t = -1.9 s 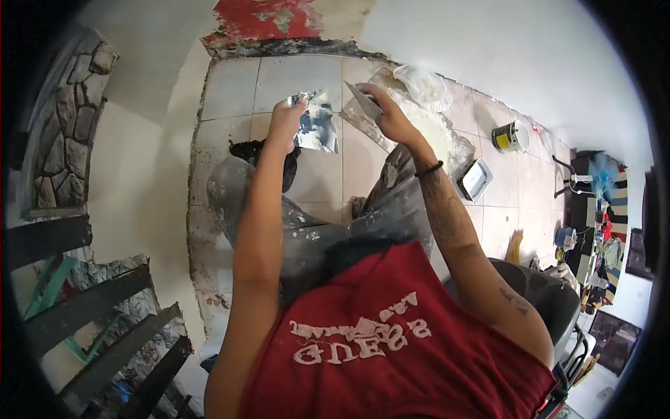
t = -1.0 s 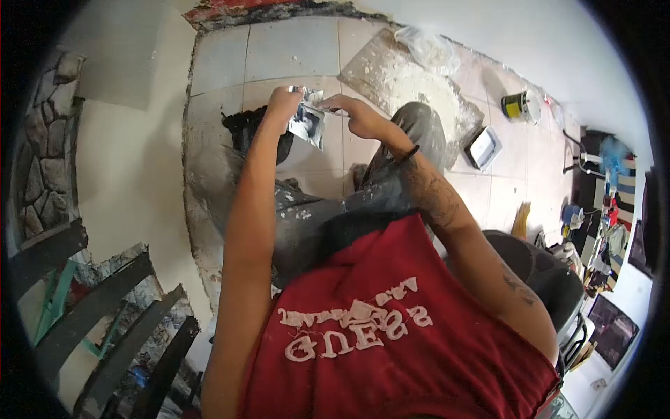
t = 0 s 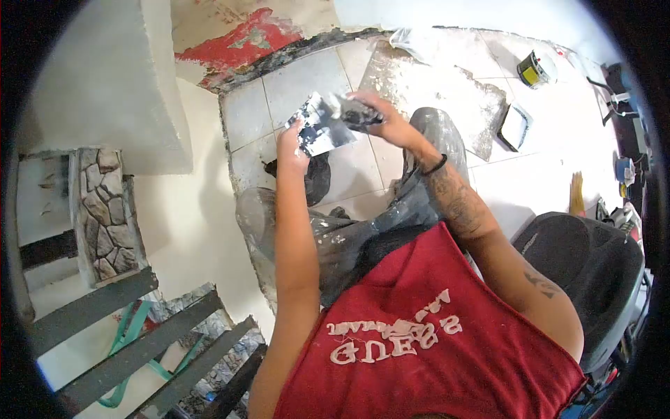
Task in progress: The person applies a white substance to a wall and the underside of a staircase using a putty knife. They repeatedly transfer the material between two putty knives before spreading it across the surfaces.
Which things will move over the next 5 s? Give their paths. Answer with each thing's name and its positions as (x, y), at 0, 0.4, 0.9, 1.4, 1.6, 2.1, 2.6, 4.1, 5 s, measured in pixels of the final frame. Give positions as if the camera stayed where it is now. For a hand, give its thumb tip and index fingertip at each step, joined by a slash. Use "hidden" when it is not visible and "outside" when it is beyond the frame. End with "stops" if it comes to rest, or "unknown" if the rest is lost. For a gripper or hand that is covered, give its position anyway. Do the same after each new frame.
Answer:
wide metal putty knife with white smears: (319, 126) (291, 130) (310, 144) (302, 137) (294, 130) (277, 131) (273, 134) (299, 117) (297, 125)
wide dark metal putty knife: (354, 111) (342, 132) (312, 133) (339, 164) (331, 107) (352, 120) (310, 153) hidden hidden
left hand: (301, 118)/(310, 114) (278, 124)/(283, 114) (295, 127)/(298, 129) (283, 130)/(286, 129) (279, 124)/(281, 118) (262, 126)/(263, 120) (271, 128)/(268, 123) (290, 114)/(286, 115) (289, 121)/(287, 121)
right hand: (366, 124)/(348, 96) (360, 138)/(341, 127) (336, 135)/(303, 132) (354, 164)/(324, 161) (355, 117)/(325, 86) (370, 126)/(337, 112) (340, 157)/(304, 151) unknown

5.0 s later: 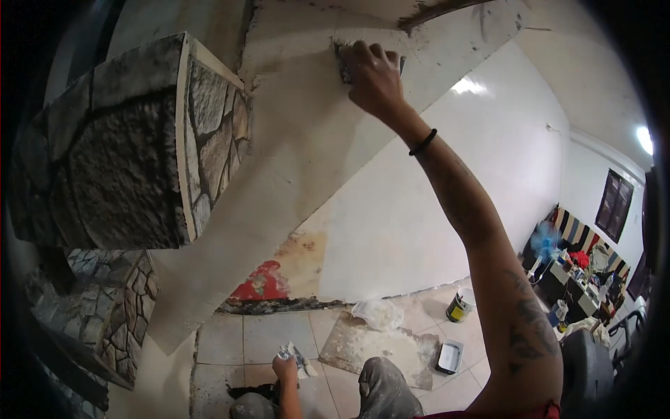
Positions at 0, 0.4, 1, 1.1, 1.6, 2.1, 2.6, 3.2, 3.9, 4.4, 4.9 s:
wide metal putty knife with white smears: (296, 360) (299, 360) (298, 359) (299, 359) (298, 359) (300, 359) (297, 360) (301, 359) (303, 357) (311, 371) (322, 386)
wide dark metal putty knife: (350, 61) (377, 26) (368, 35) (364, 45) (367, 33) (347, 54) (384, 50) (319, 146) (321, 140) (360, 338) (343, 381)
left hand: (292, 356)/(288, 356) (294, 353)/(290, 352) (294, 353)/(289, 353) (295, 354)/(289, 353) (294, 354)/(289, 352) (293, 354)/(289, 352) (290, 356)/(285, 354) (296, 354)/(291, 352) (298, 352)/(292, 350) (302, 367)/(299, 360) (316, 383)/(314, 375)
right hand: (359, 78)/(345, 57) (395, 44)/(377, 14) (375, 47)/(364, 19) (369, 58)/(356, 32) (379, 48)/(364, 19) (358, 70)/(342, 42) (403, 63)/(381, 33) (331, 166)/(312, 136) (314, 157)/(312, 125) (373, 348)/(366, 318) (357, 389)/(339, 377)

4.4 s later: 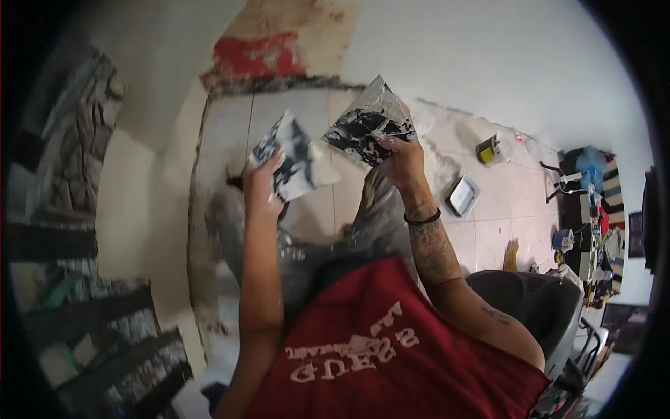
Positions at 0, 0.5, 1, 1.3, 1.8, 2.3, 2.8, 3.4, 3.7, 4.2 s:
wide metal putty knife with white smears: (293, 159) (304, 183) (315, 188) (313, 184) (305, 188) (295, 169) (292, 168) (339, 139) (357, 177) (344, 174)
wide dark metal putty knife: (368, 124) (332, 182) (368, 167) (357, 183) (352, 163) (316, 166) (316, 179) (416, 143) (400, 174) (398, 177)
left hand: (280, 152)/(281, 142) (297, 177)/(297, 166) (303, 184)/(305, 172) (304, 178)/(302, 169) (294, 183)/(293, 174) (292, 157)/(292, 156) (292, 157)/(290, 158) (329, 128)/(332, 127) (346, 173)/(344, 163) (335, 166)/(328, 157)
right hand: (383, 143)/(385, 97) (350, 197)/(327, 174) (380, 195)/(375, 146) (366, 208)/(355, 166) (371, 181)/(346, 158) (332, 175)/(309, 163) (328, 185)/(308, 173) (426, 158)/(426, 127) (402, 198)/(401, 161) (408, 198)/(395, 166)

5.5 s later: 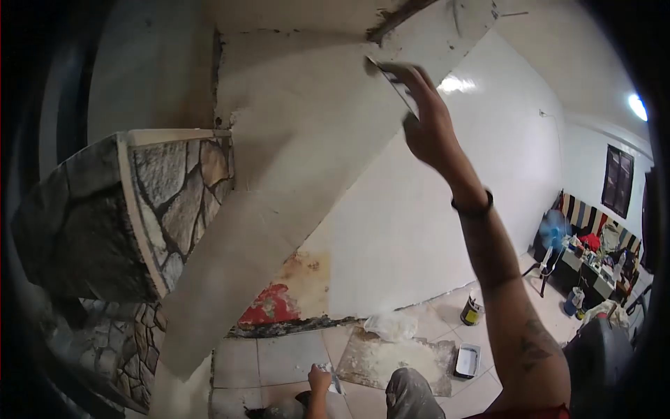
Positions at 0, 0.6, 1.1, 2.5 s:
wide metal putty knife with white smears: (331, 378) (329, 376) (312, 376) (371, 361)
wide dark metal putty knife: (392, 85) (303, 54) (368, 384) (377, 390)
left hand: (325, 372)/(318, 366) (323, 369)/(317, 366) (304, 375)/(302, 370) (233, 79)/(228, 58)
right hand: (413, 107)/(386, 67) (331, 67)/(300, 41) (377, 385)/(364, 373) (387, 391)/(375, 376)

